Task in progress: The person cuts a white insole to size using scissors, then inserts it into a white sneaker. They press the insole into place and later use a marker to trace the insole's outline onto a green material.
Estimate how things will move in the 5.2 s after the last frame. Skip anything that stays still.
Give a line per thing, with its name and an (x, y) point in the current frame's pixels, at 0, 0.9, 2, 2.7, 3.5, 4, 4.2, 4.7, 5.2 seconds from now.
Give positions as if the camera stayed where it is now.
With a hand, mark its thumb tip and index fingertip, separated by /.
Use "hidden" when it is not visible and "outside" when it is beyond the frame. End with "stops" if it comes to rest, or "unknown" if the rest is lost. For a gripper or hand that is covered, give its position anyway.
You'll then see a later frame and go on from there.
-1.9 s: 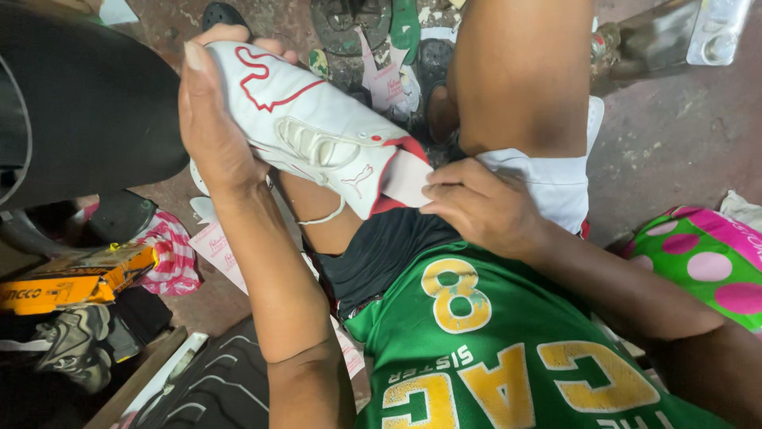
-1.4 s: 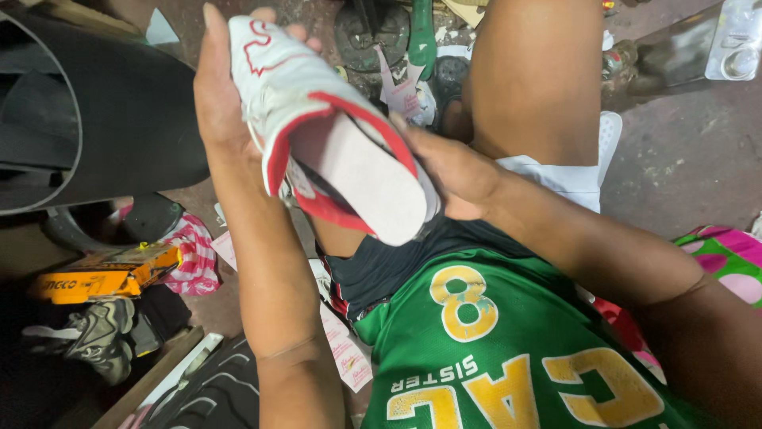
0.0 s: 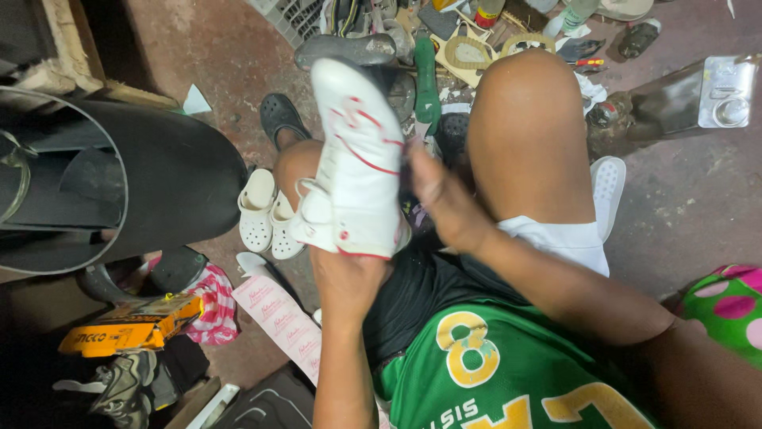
white sneaker with red trim: (357, 164) (407, 166) (428, 194) (439, 208) (445, 236) (463, 247) (468, 239) (451, 241) (444, 245)
left hand: (383, 228)/(355, 190) (408, 236)/(402, 215) (435, 260)/(434, 239) (427, 297)/(432, 265) (458, 260)/(457, 232) (485, 232)/(483, 212) (491, 236)/(490, 218) (483, 236)/(481, 224) (470, 245)/(464, 240)
right hand: (418, 181)/(403, 126) (460, 66)/(408, 100) (452, 87)/(397, 132) (459, 89)/(420, 125) (452, 162)/(418, 182) (494, 158)/(453, 203) (508, 163)/(470, 201) (498, 146)/(464, 186) (473, 152)/(451, 185)

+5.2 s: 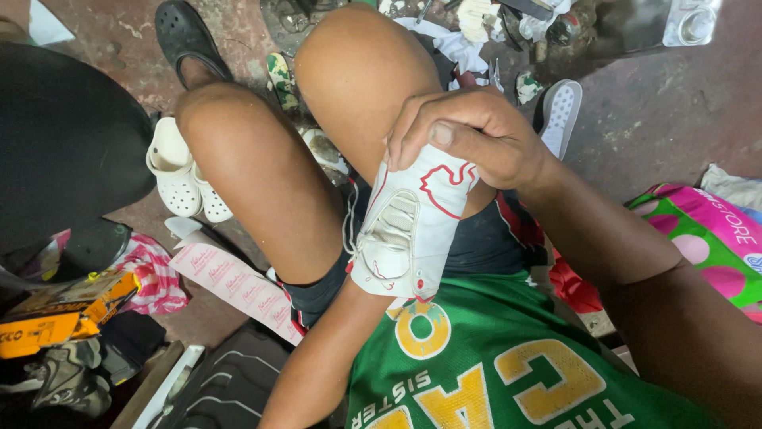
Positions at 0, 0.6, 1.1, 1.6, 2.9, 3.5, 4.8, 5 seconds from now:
white sneaker with red trim: (411, 224) (391, 228) (343, 204) (340, 199) (300, 169) (341, 178) (324, 197) (321, 194)
left hand: (438, 212)/(431, 205) (418, 224)/(412, 224) (399, 234)/(391, 242) (179, 199)/(187, 158) (174, 136)/(204, 83) (206, 156)/(238, 106) (174, 194)/(222, 165) (164, 191)/(211, 165)
right hand: (437, 131)/(414, 166) (393, 142)/(376, 165) (333, 144)/(308, 121) (296, 110)/(278, 142) (359, 206)/(351, 190) (403, 160)/(379, 156) (391, 239)/(362, 213) (389, 232)/(369, 211)

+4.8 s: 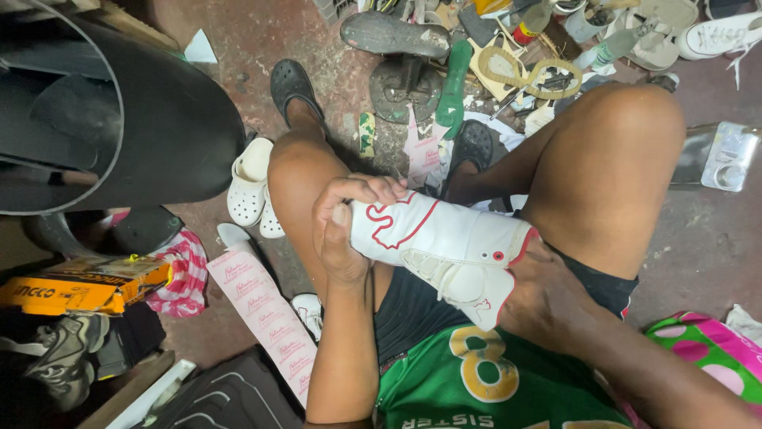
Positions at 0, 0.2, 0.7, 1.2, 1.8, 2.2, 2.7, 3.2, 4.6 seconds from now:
white sneaker with red trim: (438, 248) (434, 245) (428, 250) (429, 252) (428, 255) (432, 254) (421, 251) (429, 245) (440, 243)
white insole: hidden hidden hidden hidden hidden (520, 331) (490, 328) (505, 306) (491, 333)
left hand: (339, 215)/(371, 202) (331, 211)/(363, 200) (326, 213)/(358, 207) (331, 206)/(359, 201) (334, 195)/(357, 198) (345, 195)/(368, 196) (331, 197)/(364, 196) (323, 197)/(365, 202) (346, 190)/(390, 179)
right hand: (473, 298)/(457, 270) (469, 292)/(458, 270) (474, 312)/(453, 286) (461, 307)/(444, 278) (483, 327)/(464, 292) (476, 285)/(453, 253) (454, 265)/(427, 273) (433, 240)/(411, 244) (460, 264)/(441, 262)

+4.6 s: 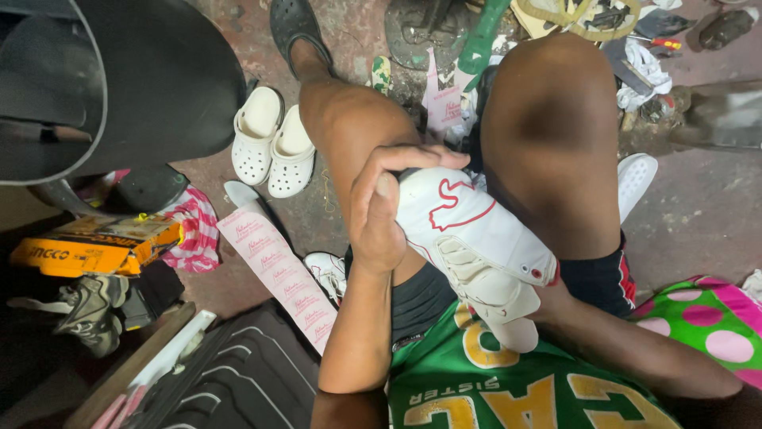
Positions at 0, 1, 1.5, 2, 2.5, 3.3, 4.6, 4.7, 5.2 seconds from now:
white sneaker with red trim: (474, 238) (451, 217) (445, 215) (438, 213) (434, 217) (454, 189) (459, 188) (462, 184) (452, 199)
white insole: (512, 331) (493, 312) (487, 300) (504, 295) (494, 273) (476, 258) (503, 267) (505, 265) (511, 282)
left hand: (384, 181)/(433, 168) (410, 168)/(397, 138) (399, 165)/(388, 134) (398, 160)/(384, 134) (388, 165)/(377, 132) (397, 77)/(422, 52) (493, 267)/(478, 259) (494, 262)/(481, 261) (478, 289)/(478, 286)
right hand: (488, 256)/(466, 250) (460, 256)/(447, 245) (456, 254)/(450, 218) (506, 331)/(507, 292) (505, 313)/(513, 299) (540, 216)/(465, 212) (488, 274)/(482, 221) (476, 277)/(490, 223) (551, 250)/(479, 219)

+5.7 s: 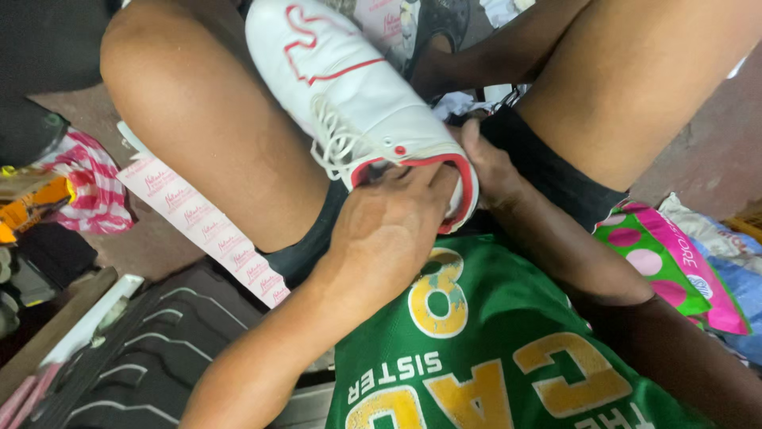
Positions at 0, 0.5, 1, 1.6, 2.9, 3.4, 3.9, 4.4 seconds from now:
white sneaker with red trim: (367, 110) (376, 122) (382, 135) (367, 118) (388, 92) (385, 91) (386, 108) (386, 84)
white insole: (449, 197) (434, 196) (440, 191) (442, 183) (429, 160) (438, 160) (431, 149) (424, 139)
left hand: (430, 211)/(442, 183) (428, 218)/(435, 178) (439, 212)/(432, 176) (431, 190)/(427, 161) (410, 157)/(408, 140) (419, 150)/(418, 141) (422, 200)/(417, 203) (413, 160)/(405, 109)
right hand: (473, 132)/(416, 139) (456, 144)/(402, 146) (460, 148)/(399, 134) (460, 134)/(408, 154) (462, 133)/(408, 98) (467, 122)/(403, 113) (477, 143)/(410, 146) (456, 108)/(395, 113)

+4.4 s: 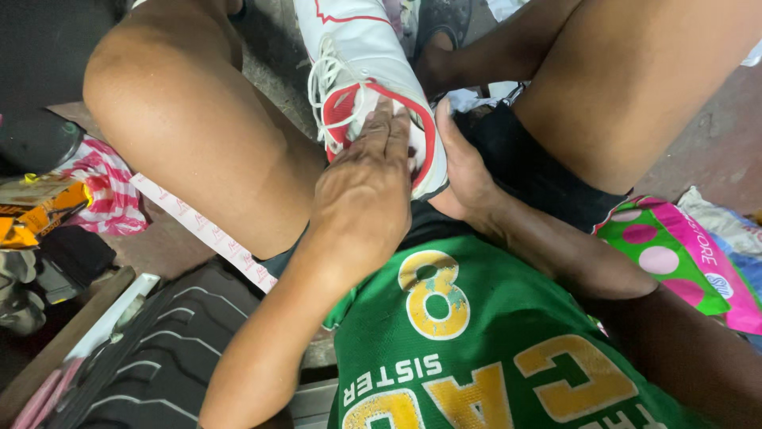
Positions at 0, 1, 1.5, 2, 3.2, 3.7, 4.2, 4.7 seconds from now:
white sneaker with red trim: (375, 81) (395, 68) (405, 71) (450, 54) (491, 68) (474, 66) (427, 76) (409, 89)
white insole: (414, 137) (424, 111) (431, 118) (466, 108) (457, 122) (447, 101) (386, 112) hidden
left hand: (402, 159)/(394, 107) (408, 110)/(399, 86) (406, 106)/(413, 89) (448, 92)/(451, 84) (454, 83)/(424, 62) (435, 77)/(430, 55) (396, 124)/(347, 103) (403, 160)/(399, 150)
right hand: (448, 105)/(387, 110) (476, 88)/(406, 99) (479, 92)/(411, 79) (429, 142)/(462, 89) (466, 92)/(468, 73) (576, 75)/(469, 63) (441, 92)/(387, 117) (420, 95)/(401, 133)

